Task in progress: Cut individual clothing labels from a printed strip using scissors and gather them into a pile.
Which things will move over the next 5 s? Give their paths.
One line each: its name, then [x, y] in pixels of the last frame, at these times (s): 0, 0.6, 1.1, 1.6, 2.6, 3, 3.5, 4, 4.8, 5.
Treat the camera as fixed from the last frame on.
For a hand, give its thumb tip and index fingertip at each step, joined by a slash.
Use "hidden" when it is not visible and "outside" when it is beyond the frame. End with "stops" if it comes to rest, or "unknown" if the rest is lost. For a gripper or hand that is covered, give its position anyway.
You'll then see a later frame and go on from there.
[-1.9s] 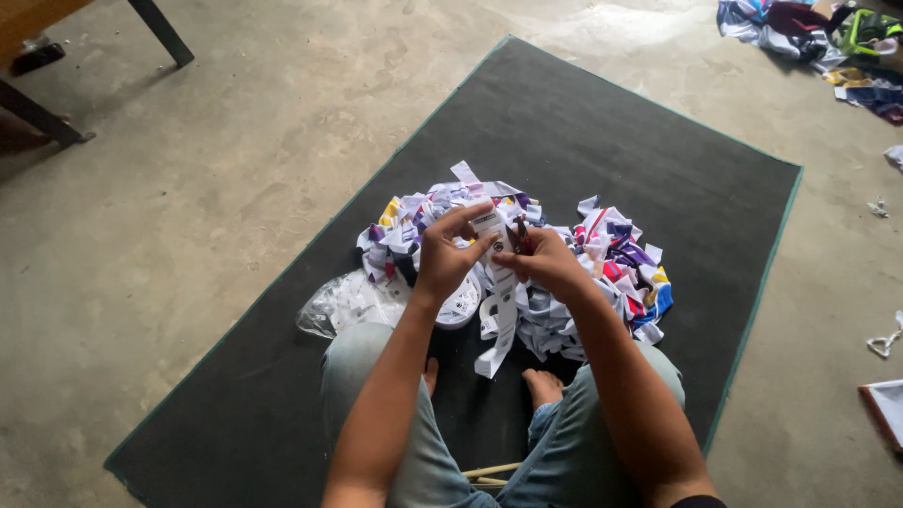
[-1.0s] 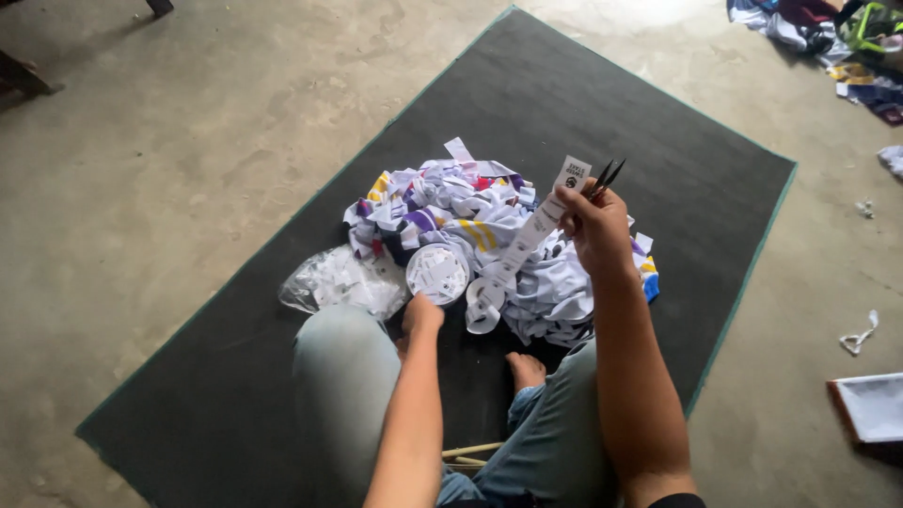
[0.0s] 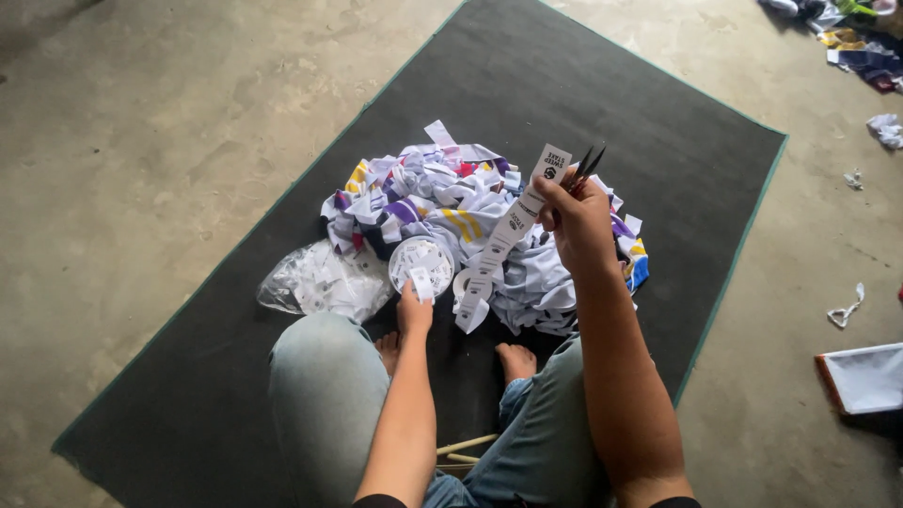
small dark thread snips: [583, 169] [579, 176] [559, 185] [549, 193] [589, 176] [526, 205] [569, 186] [581, 185] [584, 179] [567, 180]
white printed label strip: [515, 223] [515, 228] [512, 228] [502, 235] [518, 212] [495, 225] [507, 211] [523, 211] [524, 219] [512, 213]
small stack of cut white labels: [422, 284] [417, 259] hidden hidden hidden hidden hidden hidden hidden hidden
left hand: [427, 298]/[411, 279] [431, 282]/[425, 267] [487, 232]/[482, 198] [516, 234]/[507, 215] [505, 240]/[503, 237] [508, 234]/[496, 233] [503, 230]/[501, 227] [539, 223]/[529, 217] [521, 218]/[521, 207] [503, 219]/[503, 211]
right hand: [537, 181]/[540, 178] [534, 186]/[544, 193] [521, 192]/[534, 203] [510, 207]/[520, 209] [544, 185]/[548, 180] [493, 228]/[500, 224] [532, 194]/[538, 195] [537, 184]/[549, 195] [543, 178]/[550, 192] [527, 183]/[539, 195]

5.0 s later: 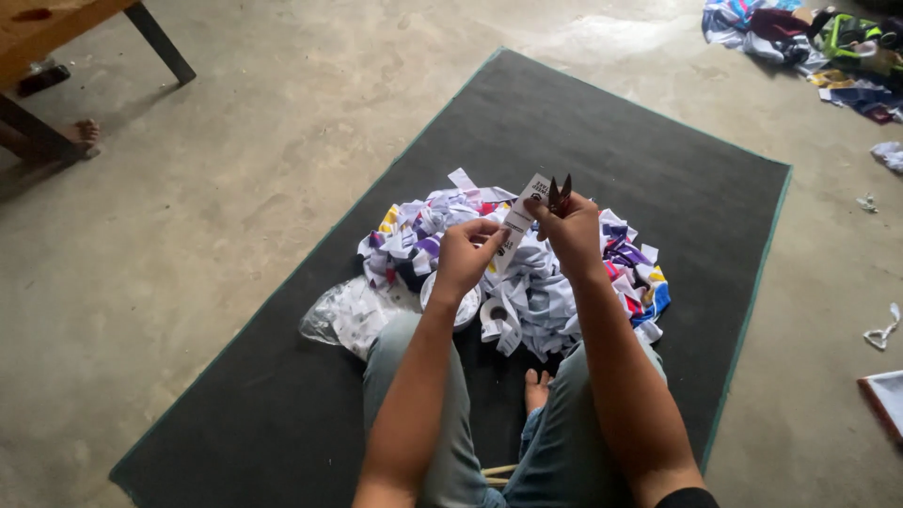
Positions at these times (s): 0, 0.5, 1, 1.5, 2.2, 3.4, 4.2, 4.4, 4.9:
small dark thread snips: [559, 196] [556, 197] [551, 207] [548, 206] [534, 226] [519, 242] stops
white printed label strip: [515, 229] [518, 235] [513, 250] [503, 251] [492, 264] [495, 269] stops
left hand: [507, 234]/[507, 228] [509, 254]/[508, 245] [519, 263]/[507, 226] [511, 262]/[519, 242] [501, 253]/[499, 215] [509, 260]/[500, 214] stops
right hand: [525, 201]/[536, 211] [521, 203]/[531, 211] [518, 216]/[526, 224] [517, 213]/[528, 197] [531, 224]/[546, 236] [516, 231]/[523, 247] stops

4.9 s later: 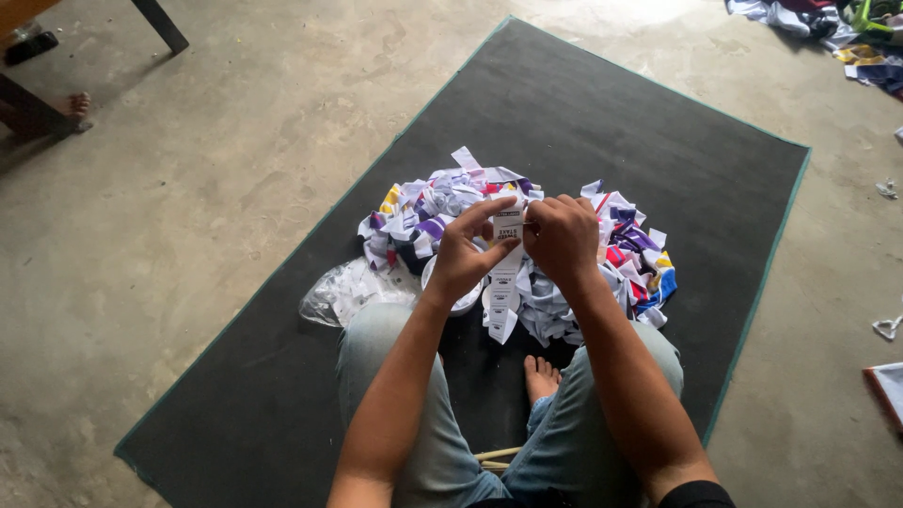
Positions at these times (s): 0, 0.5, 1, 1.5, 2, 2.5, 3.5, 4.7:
small dark thread snips: [529, 226] [528, 225] [529, 224] [528, 225] [527, 225] [526, 224] hidden [548, 202]
right hand: [530, 213]/[534, 229] [529, 214]/[533, 228] [526, 214]/[533, 228] [525, 212]/[532, 225] [525, 212]/[531, 223] [527, 213]/[530, 220] [522, 216]/[531, 225] [514, 226]/[514, 214]

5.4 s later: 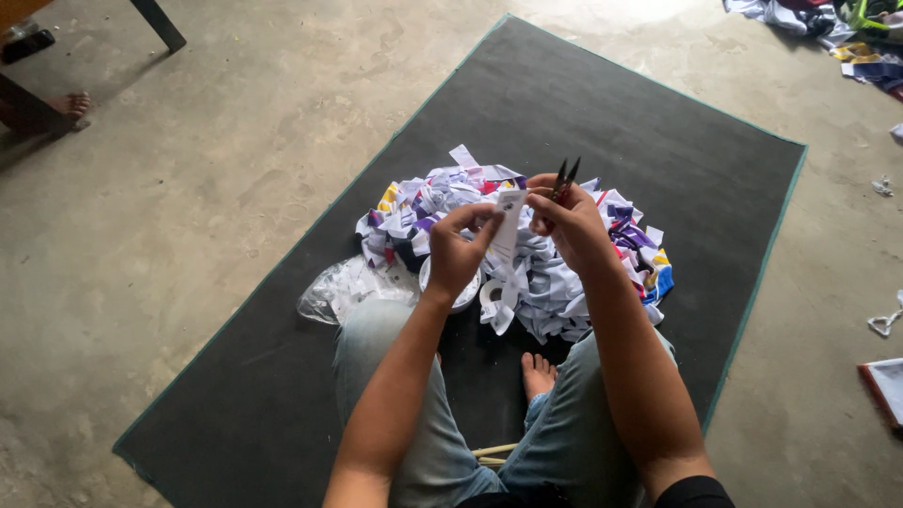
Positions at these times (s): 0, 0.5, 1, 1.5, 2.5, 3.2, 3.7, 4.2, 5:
small dark thread snips: [563, 181] [554, 195] [575, 189] [573, 192] [572, 193] [583, 191] [596, 187] [598, 185] [590, 188]
white printed label strip: [504, 240] [503, 249] [510, 251] [513, 252] [511, 253] [515, 251] [528, 242] [525, 248] [509, 260]
left hand: [506, 217]/[501, 211] [508, 223]/[474, 168] [522, 227]/[520, 224] [521, 222]/[521, 236] [523, 226]/[523, 235] [510, 213]/[522, 239] [531, 244]/[531, 237] [529, 241]/[532, 232] [518, 225]/[517, 223]
right hand: [530, 198]/[529, 182] [513, 213]/[523, 168] [530, 195]/[533, 184] [528, 197]/[528, 191] [531, 192]/[527, 190] [537, 188]/[534, 185] [551, 180]/[548, 178] [554, 179]/[550, 176] [560, 179]/[555, 178]

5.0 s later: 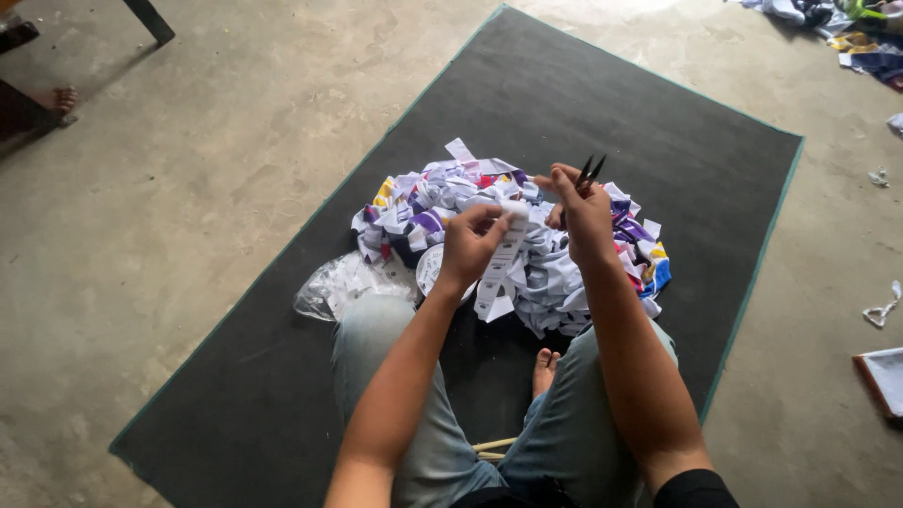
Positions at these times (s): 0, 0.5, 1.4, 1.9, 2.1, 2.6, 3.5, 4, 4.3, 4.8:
small dark thread snips: [587, 178] [545, 194] [570, 183] [588, 175] [580, 177] [575, 175] [559, 192] [582, 187] [585, 178] [543, 168]
white printed label strip: [505, 251] [498, 253] [511, 245] [523, 230] [526, 230] [533, 235] [549, 230] [544, 199] [535, 226] [501, 211]
small stack of cut white labels: hidden [484, 207] [462, 221] [439, 278] [437, 275] hidden hidden hidden hidden hidden
left hand: [514, 216]/[513, 214] [497, 204]/[496, 205] [470, 223]/[461, 224] [449, 293]/[447, 293] [451, 286]/[446, 285] [444, 272]/[431, 265] [609, 373]/[615, 341] [578, 270]/[582, 250] [501, 188]/[497, 186] [499, 169]/[499, 175]
right hand: [556, 169]/[552, 168] [509, 203]/[511, 203] [533, 187]/[535, 189] [547, 178]/[550, 181] [541, 179]/[545, 181] [541, 176]/[543, 180] [541, 202]/[547, 196] [547, 190]/[557, 189] [548, 177]/[550, 178] [510, 162]/[512, 165]

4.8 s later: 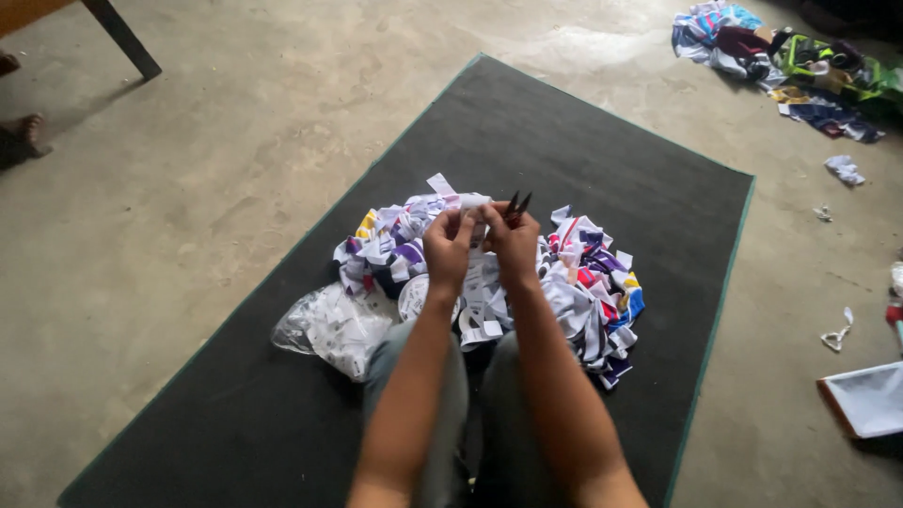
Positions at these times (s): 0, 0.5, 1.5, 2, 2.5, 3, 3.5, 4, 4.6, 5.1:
small dark thread snips: [515, 210] [509, 216] [540, 232] [542, 228] [536, 226] [594, 214] [595, 216] [587, 217] [589, 217] [597, 215]
white printed label strip: [476, 251] [464, 261] [497, 271] [497, 256] [495, 277] [519, 255] stops
left hand: [473, 212]/[473, 217] [469, 228]/[462, 227] [497, 245]/[492, 240] [492, 261]/[484, 229] [501, 276]/[506, 261] [503, 285]/[511, 267] [500, 285]/[514, 266] [502, 296]/[519, 280] [499, 292]/[519, 271] [497, 292]/[517, 270]
right hand: [484, 205]/[485, 207] [477, 216]/[480, 218] [505, 229]/[508, 230] [508, 227]/[508, 231] [502, 235]/[505, 226] [550, 213]/[559, 204] [554, 211]/[564, 204] [545, 214]/[556, 207] [548, 213]/[558, 207] [556, 212]/[566, 204]

